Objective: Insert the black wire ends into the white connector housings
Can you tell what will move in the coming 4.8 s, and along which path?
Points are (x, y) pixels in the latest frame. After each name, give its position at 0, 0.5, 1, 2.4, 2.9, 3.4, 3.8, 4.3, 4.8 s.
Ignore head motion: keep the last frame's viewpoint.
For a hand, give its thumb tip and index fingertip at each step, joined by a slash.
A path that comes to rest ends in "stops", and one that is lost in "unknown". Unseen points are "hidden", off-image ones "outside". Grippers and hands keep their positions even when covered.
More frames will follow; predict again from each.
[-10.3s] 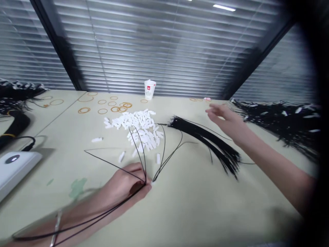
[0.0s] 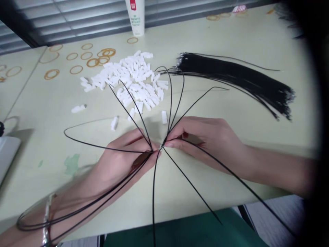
white connector with black wires: (158, 149) (158, 148) (159, 147) (158, 150) (161, 153) (162, 140) (184, 117) (185, 88) (183, 63)
right hand: (171, 140)/(172, 143) (170, 141)/(174, 144) (182, 138)/(169, 145) (166, 163)/(157, 145) (144, 182)/(125, 129) (154, 149)/(141, 150) (182, 87)/(167, 98) (214, 37)/(190, 56) (247, 17)/(224, 29)

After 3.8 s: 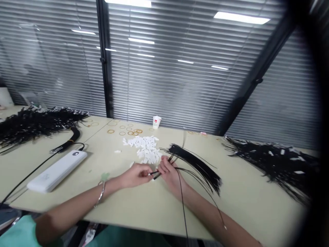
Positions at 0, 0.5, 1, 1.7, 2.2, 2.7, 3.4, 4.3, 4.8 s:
white connector with black wires: (166, 170) (169, 159) (170, 150) hidden hidden hidden hidden hidden hidden
white connector housing: hidden hidden hidden hidden hidden (142, 163) (144, 163) (153, 187) (155, 188)
single black wire: hidden hidden hidden hidden hidden hidden (194, 142) (181, 165) (174, 167)
left hand: (153, 177)/(152, 177) (150, 165)/(151, 167) (143, 153)/(145, 153) (138, 151)/(139, 150) (140, 157)/(143, 155) (140, 163)/(145, 164) (143, 164)/(147, 160) (151, 188)/(159, 179) (153, 188)/(159, 190)
right hand: (165, 158)/(160, 160) (179, 147)/(172, 149) (193, 144)/(188, 143) (244, 147)/(238, 143) (190, 155)/(189, 154) (189, 155)/(189, 153) (190, 143)/(186, 144) (180, 165)/(174, 170) (171, 172)/(166, 170)

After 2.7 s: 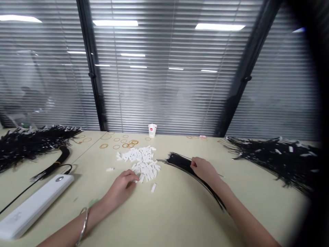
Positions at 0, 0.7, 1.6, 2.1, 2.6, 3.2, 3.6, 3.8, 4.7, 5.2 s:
white connector housing: (138, 180) (139, 181) (149, 213) (152, 214) (150, 214) (151, 212) (152, 213) (151, 213) (151, 215) (151, 216)
single black wire: hidden (192, 151) (178, 183) (170, 187) (144, 179) (157, 167) (157, 167) (158, 163) (157, 174) (153, 175)
left hand: (135, 182)/(141, 182) (137, 183)/(143, 178) (148, 215)/(157, 201) (150, 214)/(157, 217) (147, 215)/(149, 220) (148, 214)/(156, 207) (147, 212)/(153, 208) (145, 212)/(151, 207) (147, 218)/(151, 207) (147, 216)/(150, 206)
right hand: (190, 164)/(190, 162) (188, 152)/(184, 154) (177, 182)/(171, 189) (168, 193)/(162, 190) (152, 209)/(154, 213) (159, 189)/(159, 195) (156, 189)/(158, 192) (156, 191)/(157, 193) (151, 206)/(154, 206) (152, 208)/(151, 208)

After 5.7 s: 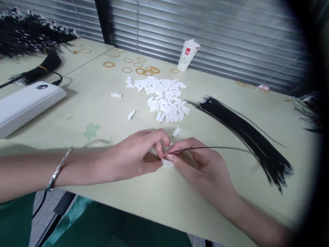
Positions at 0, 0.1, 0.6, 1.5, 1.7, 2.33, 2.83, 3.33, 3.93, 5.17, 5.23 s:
single black wire: (211, 148) (232, 157) (184, 110) (218, 123) (236, 144) (186, 124) (175, 118) (175, 119) (174, 121) stops
single black wire: hidden hidden hidden hidden hidden hidden hidden (268, 130) (240, 133) (211, 125) (205, 126)
left hand: (162, 161)/(167, 154) (162, 161)/(168, 155) (162, 161)/(167, 153) (161, 161)/(168, 153) (163, 161)/(170, 152) (159, 158)/(170, 157) (159, 159)/(166, 155) (159, 159)/(168, 155) (160, 159)/(169, 151) (159, 160)/(170, 146) (159, 160)/(170, 148)
right hand: (171, 155)/(170, 155) (171, 154)/(169, 155) (171, 158)/(169, 158) (169, 159)/(167, 160) (169, 160)/(166, 161) (218, 120)/(215, 118) (235, 112)/(231, 112) (259, 97)/(245, 93) (219, 133)/(205, 149) (169, 158)/(166, 162) (169, 157)/(166, 161)

